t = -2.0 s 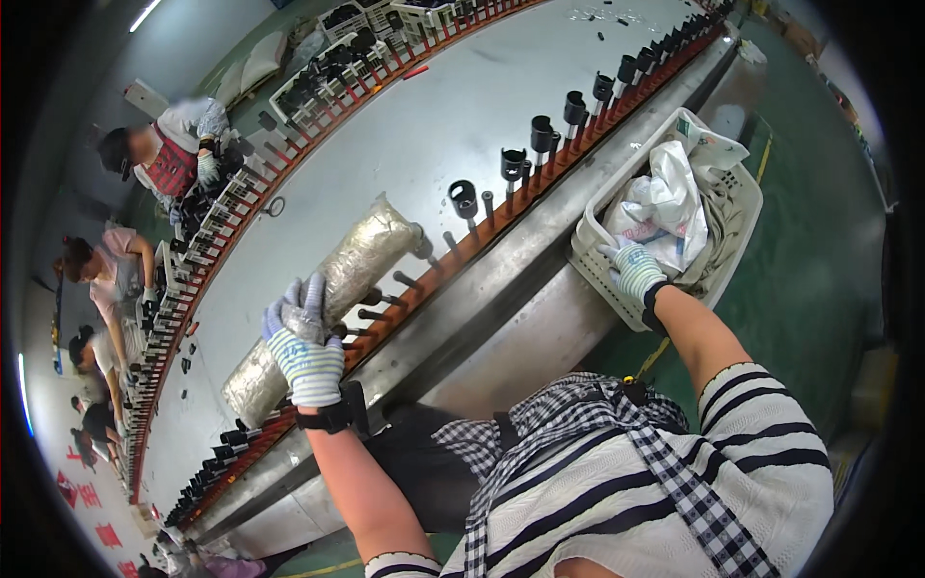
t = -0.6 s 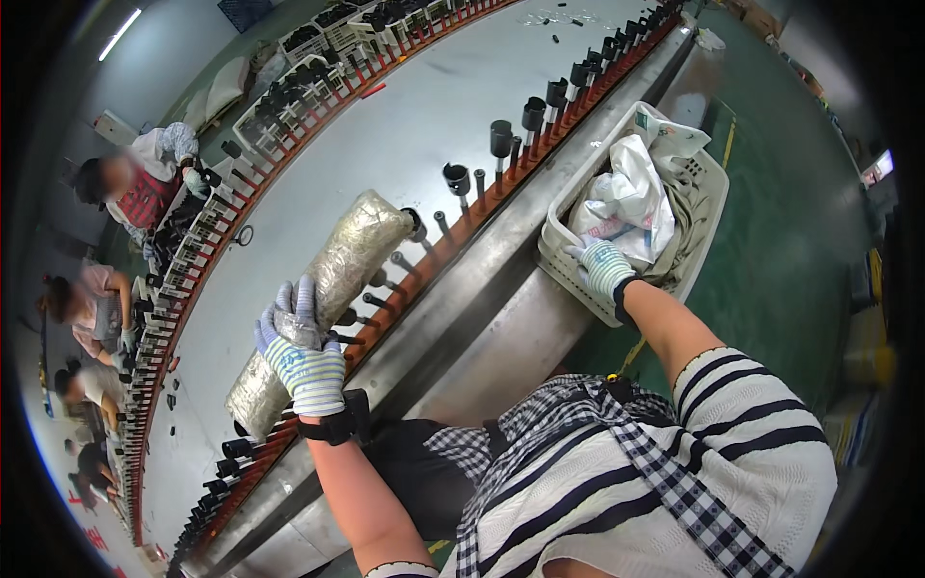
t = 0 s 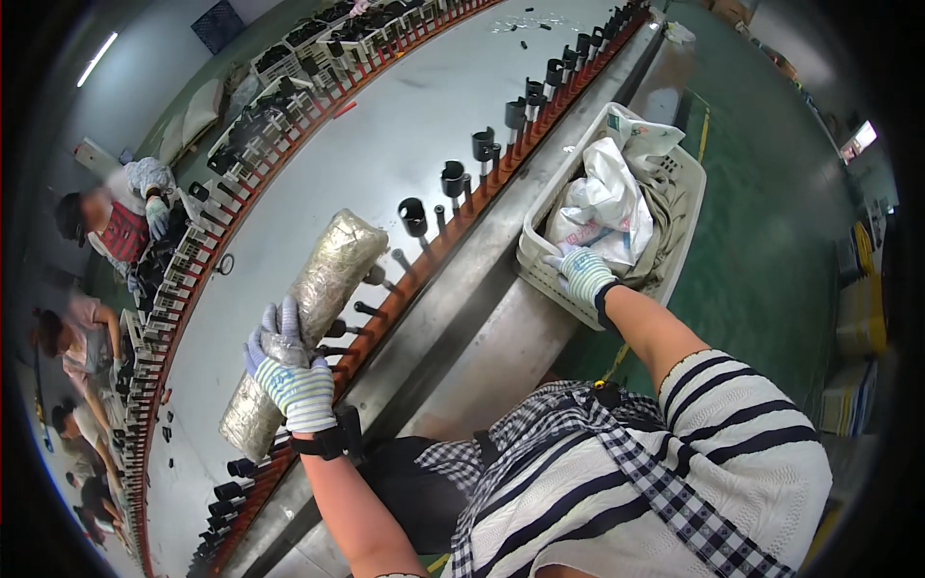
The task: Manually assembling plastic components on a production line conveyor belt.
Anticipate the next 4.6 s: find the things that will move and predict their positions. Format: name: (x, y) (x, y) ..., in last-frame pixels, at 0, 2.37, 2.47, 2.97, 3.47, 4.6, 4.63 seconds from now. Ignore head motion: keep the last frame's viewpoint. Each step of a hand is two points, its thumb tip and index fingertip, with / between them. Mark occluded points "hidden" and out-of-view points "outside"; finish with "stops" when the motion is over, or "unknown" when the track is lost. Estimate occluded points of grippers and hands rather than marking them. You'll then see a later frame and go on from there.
long tape-wrapped pressing pad: (301, 327) (353, 240) (350, 248) (349, 258) (337, 270) (347, 264) (347, 263)
left hand: (315, 358)/(290, 298) (355, 277)/(342, 207) (356, 278)/(346, 209) (371, 262)/(365, 197) (369, 265)/(361, 206) (366, 294)/(346, 222) (365, 294)/(345, 222)
right hand: (562, 274)/(546, 259) (575, 224)/(566, 218) (580, 226)/(567, 212) (589, 222)/(570, 205) (588, 216)/(569, 200) (582, 227)/(565, 212) (582, 227)/(565, 211)

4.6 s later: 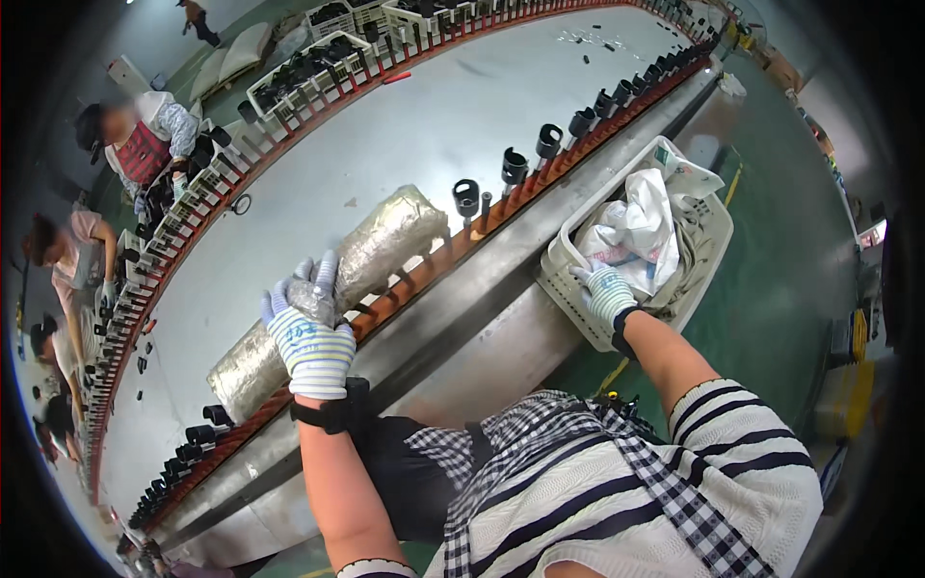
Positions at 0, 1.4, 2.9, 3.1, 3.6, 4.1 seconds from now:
long tape-wrapped pressing pad: (325, 295) (337, 280) (348, 274) (345, 268) (370, 263) (341, 303)
left hand: (340, 326)/(329, 256) (341, 322)/(329, 249) (364, 301)/(357, 233) (353, 300)/(345, 229) (381, 299)/(376, 227) (391, 302)/(369, 253)

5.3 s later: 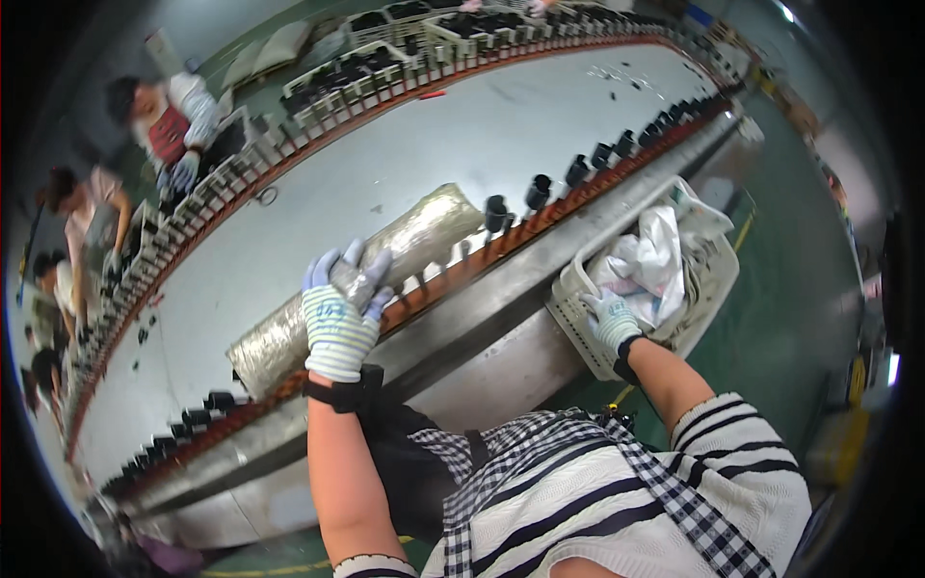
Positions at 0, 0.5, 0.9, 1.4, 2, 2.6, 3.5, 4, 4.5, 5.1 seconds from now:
long tape-wrapped pressing pad: (356, 282) (379, 272) (386, 260) (390, 267) (387, 273) (402, 258) (392, 264) (396, 263) (394, 270) (383, 273)
left hand: (383, 294)/(387, 252) (392, 285)/(390, 247) (398, 273)/(394, 239) (405, 269)/(397, 234) (404, 282)/(397, 246) (409, 273)/(400, 241) (408, 276)/(404, 241) (409, 276)/(390, 237) (404, 274)/(399, 238) (400, 283)/(393, 248)

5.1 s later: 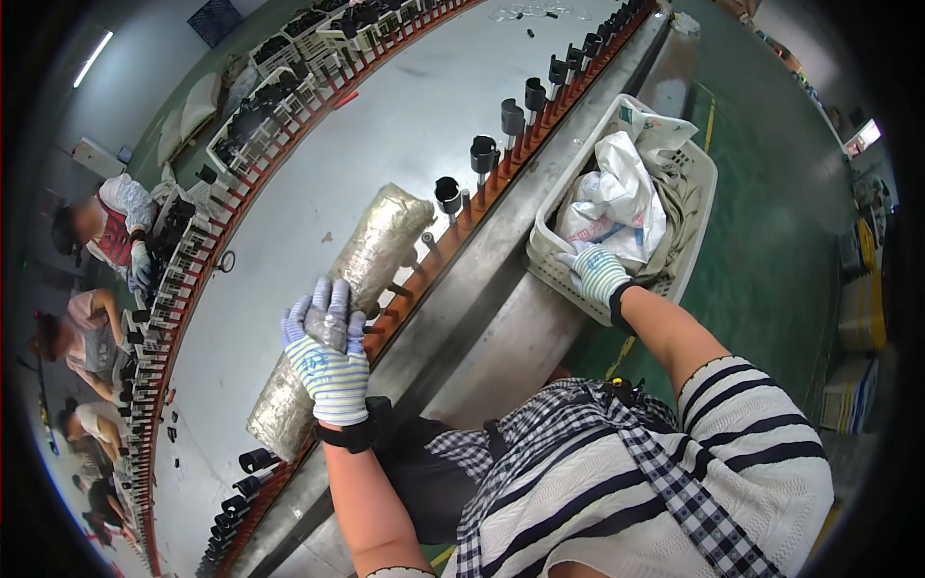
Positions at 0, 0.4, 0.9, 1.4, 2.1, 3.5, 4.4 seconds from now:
long tape-wrapped pressing pad: (335, 314) (346, 316) (342, 311) (350, 284) (380, 238) (375, 275) (363, 302)
left hand: (356, 317)/(335, 287) (361, 315)/(349, 282) (357, 314)/(345, 281) (354, 294)/(348, 259) (377, 257)/(359, 243) (391, 276)/(378, 242) (374, 301)/(362, 268)
right hand: (575, 272)/(560, 256) (574, 270)/(560, 255) (575, 271)/(560, 256) (574, 268)/(566, 257) (561, 263)/(555, 257) (581, 253)/(568, 241) (580, 261)/(565, 245)

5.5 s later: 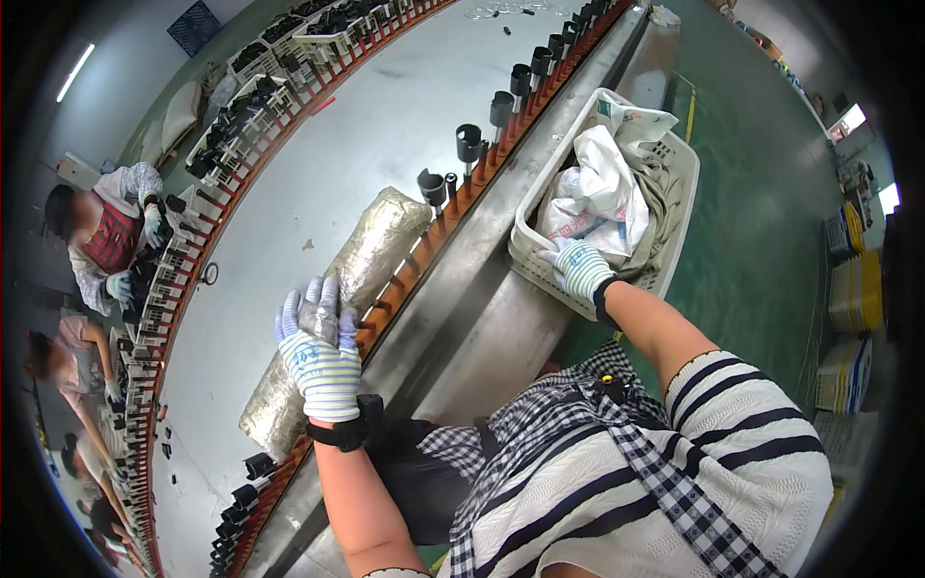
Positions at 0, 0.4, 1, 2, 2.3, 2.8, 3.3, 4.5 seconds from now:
long tape-wrapped pressing pad: (331, 314) (320, 339) (301, 353) (297, 381) (287, 383) (277, 396) (280, 389) hidden
left hand: (345, 318)/(329, 284) (336, 341)/(318, 308) (317, 360)/(296, 329) (309, 381)/(290, 349) (306, 395)/(271, 364) (297, 403)/(275, 373) (297, 397)/(277, 370) unknown
right hand: (557, 271)/(540, 257) (549, 283)/(533, 268) (541, 298)/(523, 282) (544, 303)/(529, 289) (546, 298)/(529, 282) (543, 299)/(527, 284) (542, 304)/(527, 287) (551, 298)/(536, 283)

